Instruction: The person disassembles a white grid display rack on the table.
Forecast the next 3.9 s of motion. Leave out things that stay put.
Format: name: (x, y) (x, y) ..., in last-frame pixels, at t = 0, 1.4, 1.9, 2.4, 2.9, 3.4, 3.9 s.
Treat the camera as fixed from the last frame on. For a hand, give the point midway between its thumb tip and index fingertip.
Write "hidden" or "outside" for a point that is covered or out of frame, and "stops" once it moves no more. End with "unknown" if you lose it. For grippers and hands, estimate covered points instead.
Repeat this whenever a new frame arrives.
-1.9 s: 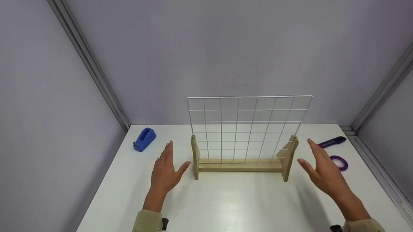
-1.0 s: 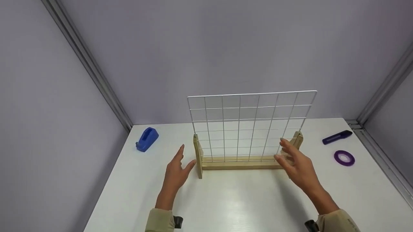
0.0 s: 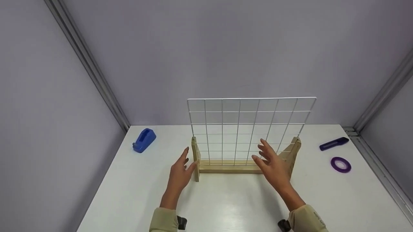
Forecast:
right hand: (256, 146) (244, 142) (241, 140) (240, 139) (240, 139) (241, 138) (241, 134)

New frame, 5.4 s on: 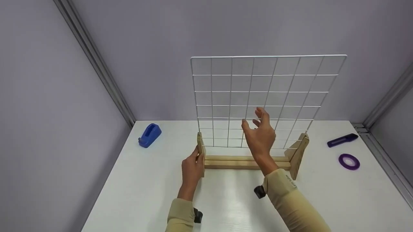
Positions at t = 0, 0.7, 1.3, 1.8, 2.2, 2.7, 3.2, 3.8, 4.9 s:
white wire grid panel: (257, 106) (260, 93) (265, 83) (265, 81) (265, 83) (265, 89) (267, 97) (274, 105) (271, 130)
wooden rack stand: (248, 163) (248, 163) (248, 163) (248, 164) (248, 164) (248, 164) (248, 163) (244, 158) (238, 155)
left hand: (202, 147) (202, 147) (202, 146) (203, 140) (203, 137) (204, 139) (202, 142) (200, 145) (197, 149)
right hand: (251, 113) (253, 102) (257, 93) (259, 90) (263, 93) (265, 97) (268, 105) (275, 112) (278, 134)

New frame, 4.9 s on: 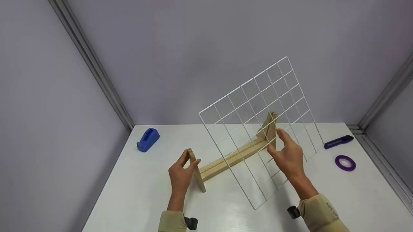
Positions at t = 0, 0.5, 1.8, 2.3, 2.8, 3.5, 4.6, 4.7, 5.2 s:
white wire grid panel: (266, 132) (269, 146) (277, 165) (277, 171) (276, 176) (277, 180) (276, 183) stops
wooden rack stand: (235, 158) (232, 156) (227, 154) stops
left hand: (194, 152) (193, 155) (191, 157) stops
right hand: (273, 136) (275, 146) (277, 164) (277, 169) (278, 174) (280, 179) (281, 184) (281, 185) (278, 189)

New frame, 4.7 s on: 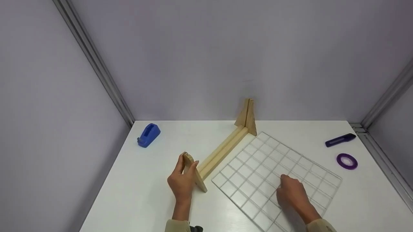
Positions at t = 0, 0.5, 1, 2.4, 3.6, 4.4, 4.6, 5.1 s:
left hand: (190, 156) (190, 156) (191, 157) (198, 163) (199, 172) (198, 171) (199, 173) (201, 177)
right hand: (281, 182) (278, 186) (277, 186) (264, 187) (267, 186) (272, 177) (276, 179) (275, 183)

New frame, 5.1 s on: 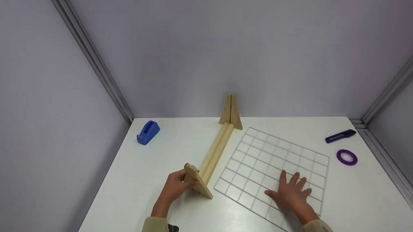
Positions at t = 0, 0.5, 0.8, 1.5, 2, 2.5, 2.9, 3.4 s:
white wire grid panel: (274, 175) (274, 174) (273, 172) (273, 171) (274, 171) (274, 171) (273, 168) (272, 166)
wooden rack stand: (217, 151) (215, 153) (213, 154) stops
left hand: (200, 174) (200, 179) (201, 181) (203, 182) (203, 179) (205, 183) (205, 185) (206, 187)

